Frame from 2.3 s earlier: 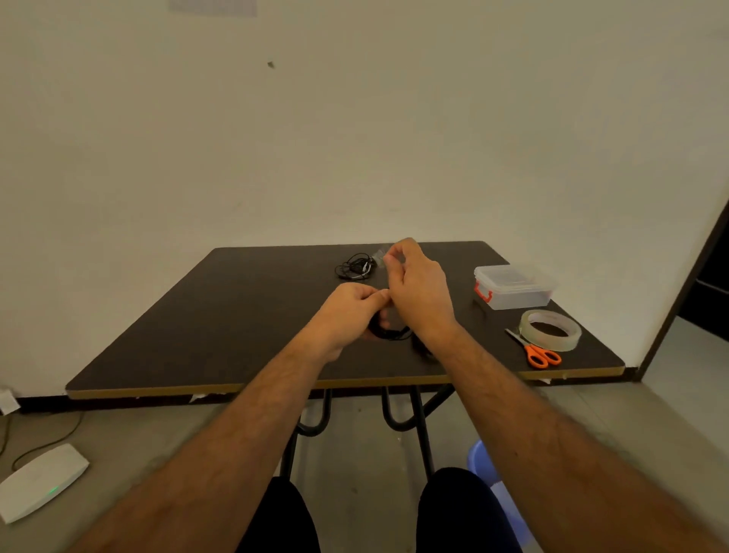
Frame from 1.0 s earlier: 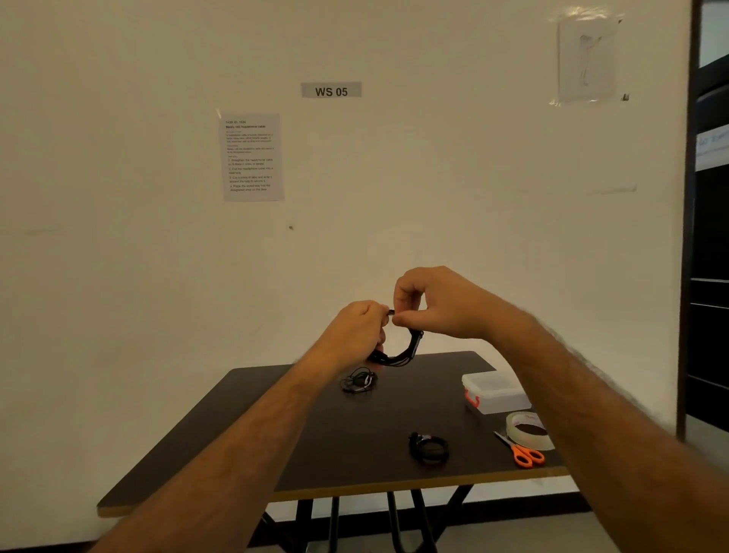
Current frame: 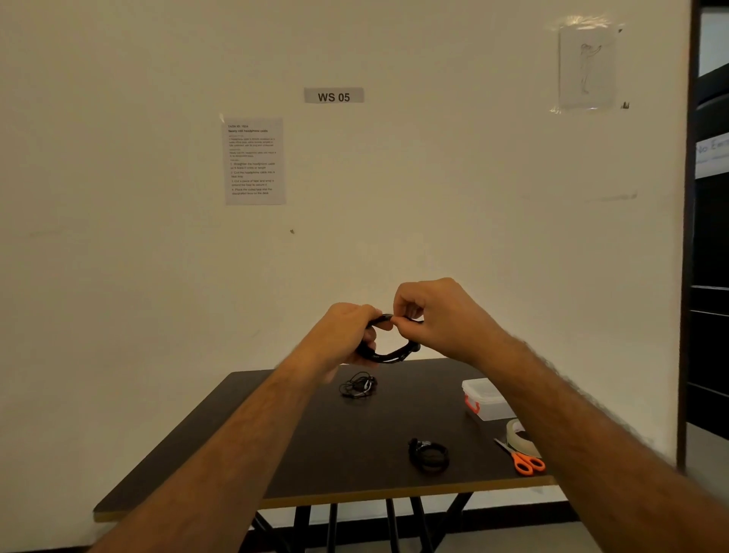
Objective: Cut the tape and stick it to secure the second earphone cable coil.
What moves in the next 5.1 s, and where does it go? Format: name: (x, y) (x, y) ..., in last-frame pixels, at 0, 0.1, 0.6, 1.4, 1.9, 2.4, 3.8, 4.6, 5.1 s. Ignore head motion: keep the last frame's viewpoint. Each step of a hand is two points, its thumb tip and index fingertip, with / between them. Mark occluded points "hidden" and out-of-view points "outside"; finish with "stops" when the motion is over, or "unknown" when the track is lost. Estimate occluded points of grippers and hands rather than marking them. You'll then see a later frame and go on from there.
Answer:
coiled black earphone cable: (387, 340) (388, 340) (388, 344) (395, 345) (400, 352) (383, 348) (392, 364) (378, 398) (383, 445)
left hand: (378, 308)/(395, 328) (378, 310)/(395, 327) (378, 313)/(388, 332) (396, 319)/(393, 319) (402, 323)/(404, 318) (384, 325)/(379, 334) (390, 338)/(392, 346) (375, 372)/(379, 389) (364, 427)/(368, 426)
right hand: (395, 315)/(397, 318) (393, 317)/(397, 319) (392, 305)/(401, 321) (401, 321)/(398, 339) (407, 328)/(396, 353) (394, 340)/(382, 328) (392, 343)/(389, 343) (385, 378)/(384, 377) (392, 428)/(389, 428)

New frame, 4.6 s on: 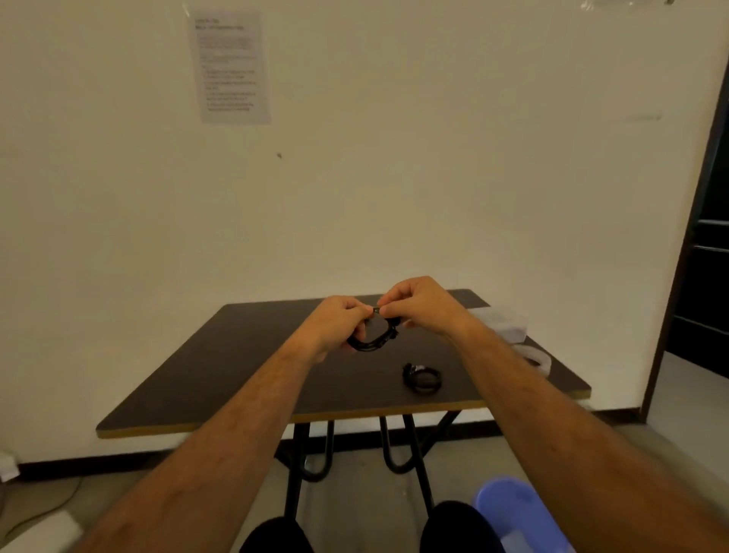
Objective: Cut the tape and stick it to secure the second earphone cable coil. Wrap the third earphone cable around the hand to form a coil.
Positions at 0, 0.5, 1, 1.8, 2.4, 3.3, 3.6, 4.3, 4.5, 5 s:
coiled black earphone cable: (374, 330) (378, 375) (378, 389) stops
black earphone cable: (355, 321) (355, 321) (355, 321) (355, 321) (358, 327) (352, 237) (354, 181) (364, 234) (371, 235) (410, 238)
left hand: (370, 304)/(374, 321) (359, 358)/(363, 358) (353, 367)/(354, 366) (351, 330)/(351, 315) (353, 329)/(354, 332) (321, 181)/(323, 200) (314, 148)/(323, 165) (334, 282)/(336, 304) (347, 324)/(347, 348) (362, 431)/(371, 445)
right hand: (381, 310)/(379, 308) (387, 360)/(384, 360) (384, 371)/(383, 373) (370, 334)/(365, 318) (362, 340)/(356, 324) (380, 174)/(386, 174) (415, 103)/(422, 86) (414, 122)/(390, 105) (393, 38)/(392, 44) outside/(409, 16)

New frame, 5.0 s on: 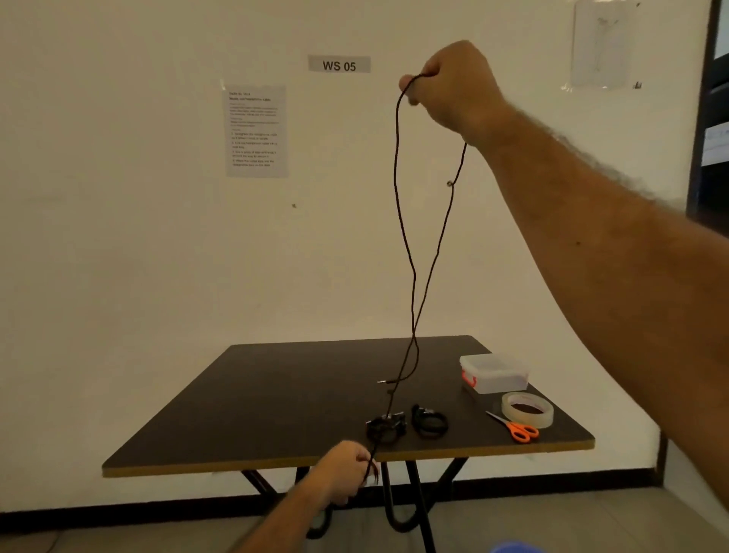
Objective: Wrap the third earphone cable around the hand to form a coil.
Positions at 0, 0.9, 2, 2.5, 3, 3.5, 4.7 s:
black earphone cable: (417, 279) (390, 359) (366, 299) (378, 277) (379, 271) (384, 270) (382, 264)
left hand: (367, 467)/(376, 482) (375, 382)/(373, 397) (306, 236)/(303, 255) (368, 241)/(369, 271) (375, 244)/(379, 276) (375, 244)/(382, 258) (365, 211)/(336, 236)
right hand: (400, 80)/(418, 103) (373, 245)/(383, 242) (410, 327)/(414, 328) (379, 266)/(378, 265) (388, 248)/(382, 248) (388, 243)/(389, 231) (398, 282)/(398, 295)

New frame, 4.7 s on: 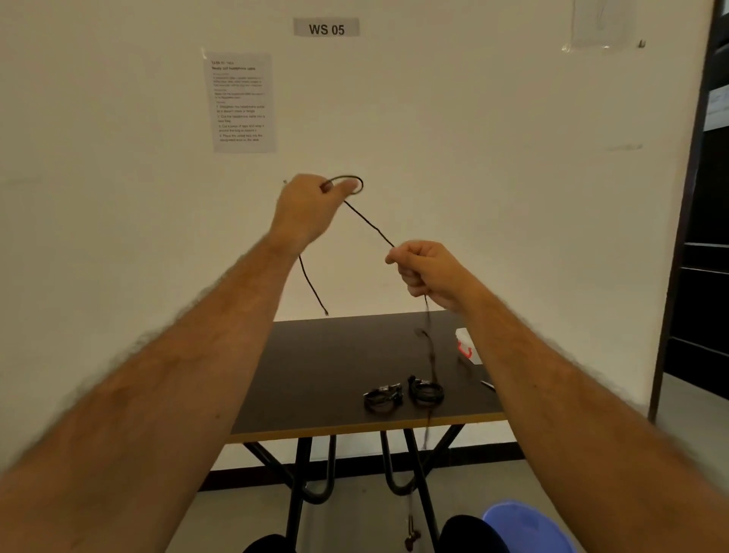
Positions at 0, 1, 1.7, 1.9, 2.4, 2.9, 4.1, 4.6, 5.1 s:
black earphone cable: (374, 234) (372, 251) (392, 257) (385, 231) (391, 262) (386, 302) (369, 460) (359, 467) (375, 466)
left hand: (353, 179)/(325, 206) (352, 168)/(354, 196) (368, 216)/(361, 228) (393, 219)/(374, 241) (388, 248)/(384, 271) (383, 281)/(388, 306) (368, 390)/(391, 414) (357, 409)/(375, 417) (369, 418)/(382, 475)
right hand: (390, 253)/(391, 266) (384, 274)/(389, 278) (380, 268)/(369, 258) (389, 225)/(392, 239) (396, 243)/(393, 247) (390, 286)/(381, 285) (360, 488)/(356, 513) (363, 485)/(354, 496) (388, 441)/(381, 436)

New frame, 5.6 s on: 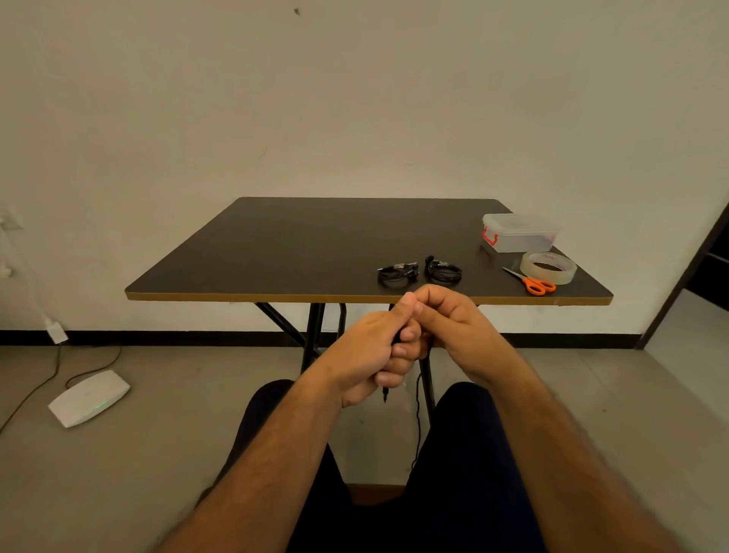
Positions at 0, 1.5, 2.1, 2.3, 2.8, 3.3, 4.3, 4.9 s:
black earphone cable: (399, 336) (374, 322) (402, 310) (397, 312) (390, 303) (371, 307) (407, 318) (375, 307)
left hand: (413, 294)/(408, 340) (359, 258)/(384, 273) (399, 282)/(413, 316) (400, 279)/(408, 316) (390, 262)/(405, 284) (363, 248)/(388, 263) (418, 283)/(423, 312) (368, 248)/(390, 271)
right hand: (409, 301)/(400, 318) (382, 363)/(364, 362) (417, 294)/(401, 285) (409, 283)/(406, 276) (398, 315)/(381, 319) (384, 364)/(371, 358) (419, 293)/(408, 291) (381, 368)/(368, 361)

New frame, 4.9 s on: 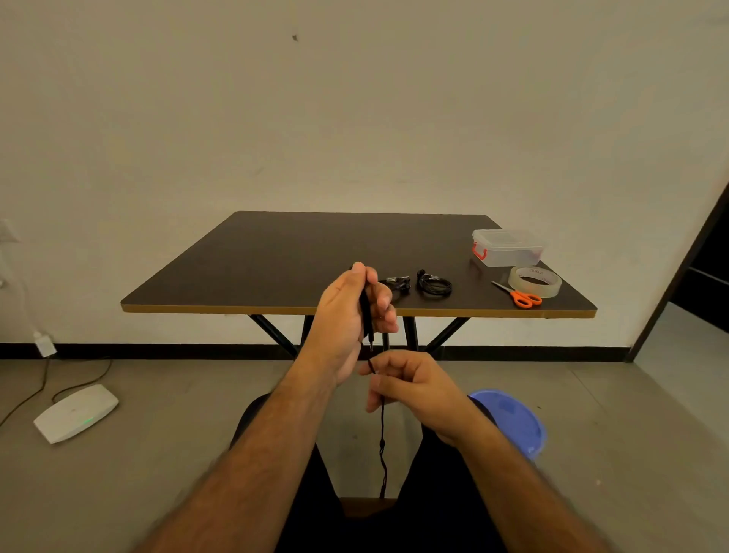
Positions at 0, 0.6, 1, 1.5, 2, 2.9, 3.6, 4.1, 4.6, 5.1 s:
black earphone cable: (367, 319) (386, 335) (389, 324) (385, 314) (368, 320) (395, 336) (389, 327) (366, 316) (372, 322) (392, 350)
left hand: (359, 263)/(381, 284) (385, 295)/(398, 326) (396, 289)/(398, 324) (386, 272)/(396, 303) (365, 262)/(388, 288) (399, 306)/(404, 346) (394, 293)/(397, 317) (360, 265)/(381, 286) (380, 295)/(387, 323) (399, 315)/(407, 355)
right hand: (373, 378)/(359, 371) (399, 326)/(387, 317) (403, 298)/(397, 289) (387, 321)/(372, 318) (368, 377)/(353, 367) (411, 316)/(401, 309) (396, 326)/(377, 331) (372, 363)/(350, 362) (385, 373)/(371, 360) (408, 323)/(400, 322)

